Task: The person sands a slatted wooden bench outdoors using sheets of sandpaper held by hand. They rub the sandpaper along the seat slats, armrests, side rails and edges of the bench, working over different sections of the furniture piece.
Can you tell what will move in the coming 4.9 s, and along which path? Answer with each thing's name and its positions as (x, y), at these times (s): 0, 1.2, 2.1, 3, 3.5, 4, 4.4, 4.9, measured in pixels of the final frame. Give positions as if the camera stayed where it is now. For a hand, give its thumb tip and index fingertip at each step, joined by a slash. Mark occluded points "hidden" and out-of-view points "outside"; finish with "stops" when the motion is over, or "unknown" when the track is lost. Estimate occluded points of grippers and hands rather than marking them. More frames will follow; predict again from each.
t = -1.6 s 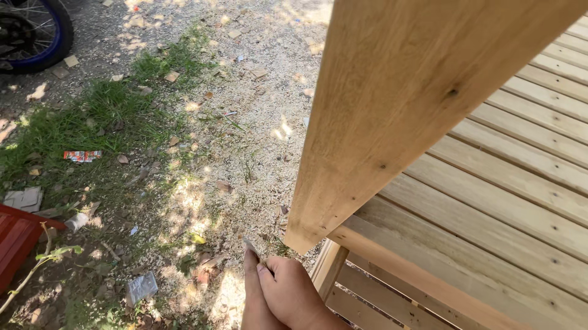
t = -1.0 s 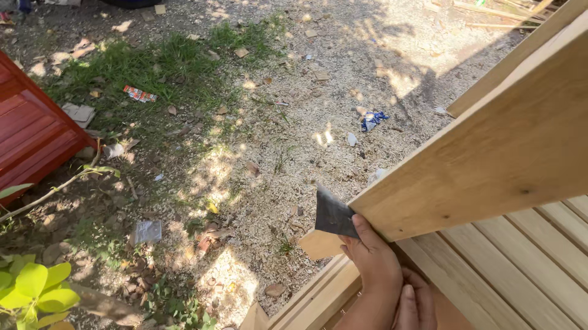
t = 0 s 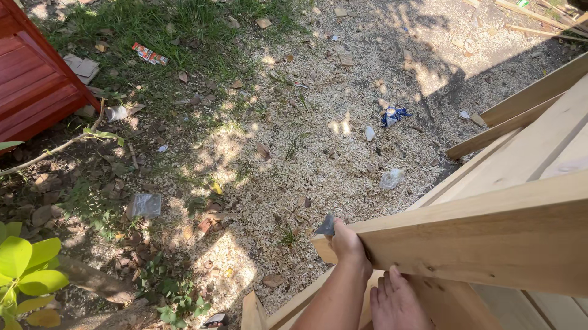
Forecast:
folded sandpaper sheet, tan back and dark grit: (326, 227) (342, 234) (339, 228) (409, 246) outside outside outside (501, 255)
left hand: (335, 217)/(335, 224) (342, 230)/(354, 233) (343, 222)/(344, 236) (389, 290)/(421, 261) outside outside outside outside
right hand: (396, 273)/(389, 262) (441, 290)/(404, 270) (376, 287)/(380, 265) outside outside outside outside (504, 234)/(512, 230)

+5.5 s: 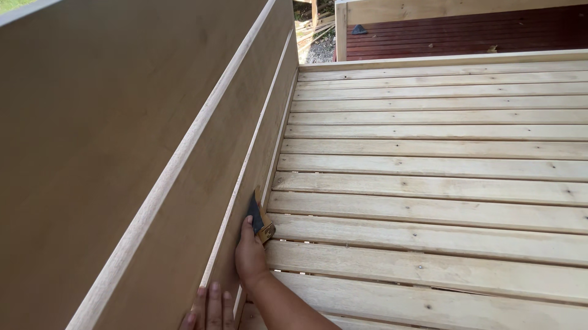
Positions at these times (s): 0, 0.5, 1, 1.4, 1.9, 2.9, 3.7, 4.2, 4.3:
folded sandpaper sheet, tan back and dark grit: (259, 219) (255, 219) (249, 205) (233, 238) (230, 271) (229, 272) (248, 187) (242, 196) (238, 233)
left hand: (235, 294)/(228, 287) (239, 303)/(233, 291) (225, 308)/(219, 291) (218, 313)/(210, 278) (207, 224)/(210, 161) (203, 197)/(206, 161) (202, 193)/(205, 161) (201, 191)/(205, 159) (205, 197)/(207, 161)
right hand: (249, 218)/(234, 226) (247, 219)/(234, 224) (241, 214)/(246, 193) (220, 253)/(230, 218) (202, 264)/(221, 231) (214, 225)/(219, 203) (239, 198)/(242, 178) (236, 201)/(243, 182) (220, 251)/(229, 219)

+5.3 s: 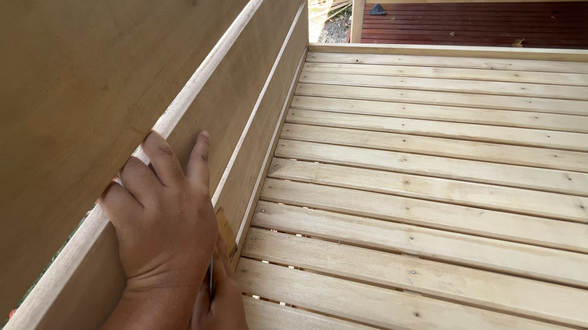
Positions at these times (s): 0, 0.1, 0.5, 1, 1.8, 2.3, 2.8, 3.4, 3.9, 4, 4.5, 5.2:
folded sandpaper sheet, tan back and dark grit: (223, 238) (224, 233) (219, 246) (234, 221) (252, 192) (250, 195) (248, 201) (252, 208) (261, 196) (255, 210) (267, 172) (257, 197)
left hand: (189, 179)/(195, 147) (190, 182)/(196, 149) (183, 177)/(195, 149) (234, 244)/(234, 197) (213, 241)/(209, 206) (209, 237)/(208, 205) (215, 238)/(212, 202) (229, 230)/(217, 197) (230, 234)/(221, 194) (237, 226)/(221, 193) (228, 234)/(222, 195) (230, 234)/(223, 197)
right hand: (207, 250)/(222, 217) (210, 233)/(228, 200) (205, 249)/(211, 221) (214, 249)/(214, 221) (252, 182)/(246, 190) (251, 182)/(266, 190) (245, 201)/(248, 185) (249, 215)/(251, 201) (259, 197)/(259, 192) (253, 218)/(245, 211) (271, 174)/(246, 181) (251, 207)/(240, 201)

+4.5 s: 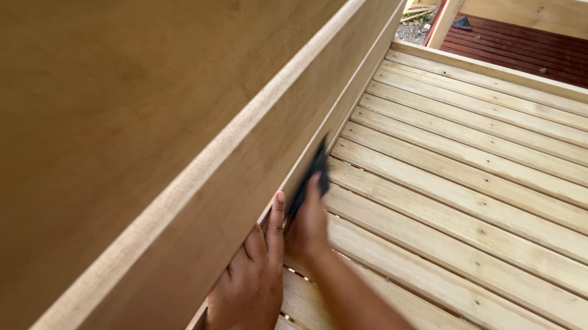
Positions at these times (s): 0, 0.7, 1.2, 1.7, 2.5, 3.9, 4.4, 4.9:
folded sandpaper sheet, tan back and dark grit: (314, 174) (298, 199) (310, 173) (308, 176) hidden (210, 235) (172, 285) (155, 306)
left hand: (265, 239)/(271, 193) (267, 239)/(270, 195) (256, 238)/(263, 198) (253, 243)/(261, 197) (265, 299)/(271, 243) (229, 287)/(240, 251) (206, 322)/(212, 289) outside/(201, 298)
right hand: (320, 178)/(288, 176) (290, 210)/(277, 196) (313, 178)/(284, 179) (311, 175)/(282, 178) (256, 287)/(242, 267) (333, 293)/(363, 261) stops

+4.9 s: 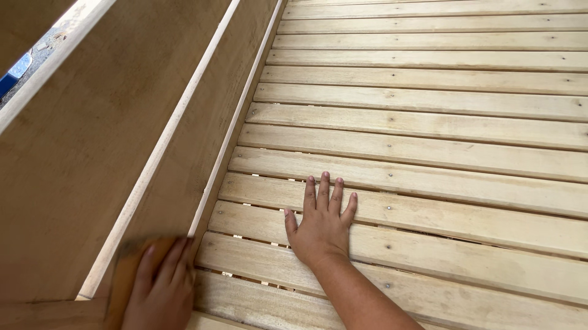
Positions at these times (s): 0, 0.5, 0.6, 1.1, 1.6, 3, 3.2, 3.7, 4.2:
folded sandpaper sheet, tan back and dark grit: (143, 268) (145, 272) (158, 253) (145, 253) (155, 228) (125, 255) (73, 274) (171, 104) (86, 234)
left hand: (190, 277)/(184, 253) (191, 279)/(186, 250) (202, 261)/(191, 242) (187, 256)/(183, 222) (197, 228)/(189, 191) (161, 254)/(171, 235) (121, 273)/(123, 233) (212, 119)/(201, 92) (152, 219)/(138, 177)
right hand: (289, 210)/(313, 178) (289, 209)/(313, 177) (290, 211)/(312, 176) (292, 210)/(315, 178) (289, 211)/(315, 178) (286, 197)/(313, 167) (280, 199)/(302, 164) (273, 192)/(299, 154) (272, 203)/(300, 162)

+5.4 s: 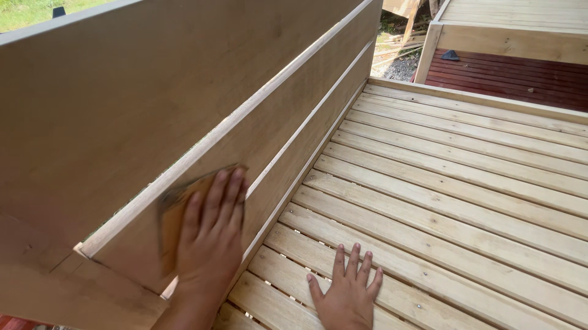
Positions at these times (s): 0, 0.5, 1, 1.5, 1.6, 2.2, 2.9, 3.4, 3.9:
folded sandpaper sheet, tan back and dark grit: (196, 213) (183, 243) (154, 284) outside (72, 216) (236, 88) (205, 18) outside (188, 6)
left hand: (235, 217)/(236, 179) (220, 247)/(224, 204) (189, 272)/(202, 232) (118, 257)/(124, 191) (146, 230)/(158, 172) (267, 113)/(272, 77) (251, 63)/(259, 30) (240, 47)/(248, 6) (229, 59)/(240, 23)
right hand: (311, 273)/(345, 244) (311, 270)/(345, 242) (310, 265)/(341, 236) (308, 265)/(340, 235) (305, 262)/(340, 231) (300, 254)/(340, 216) (297, 257)/(341, 222) (299, 256)/(342, 221) (308, 258)/(341, 224)

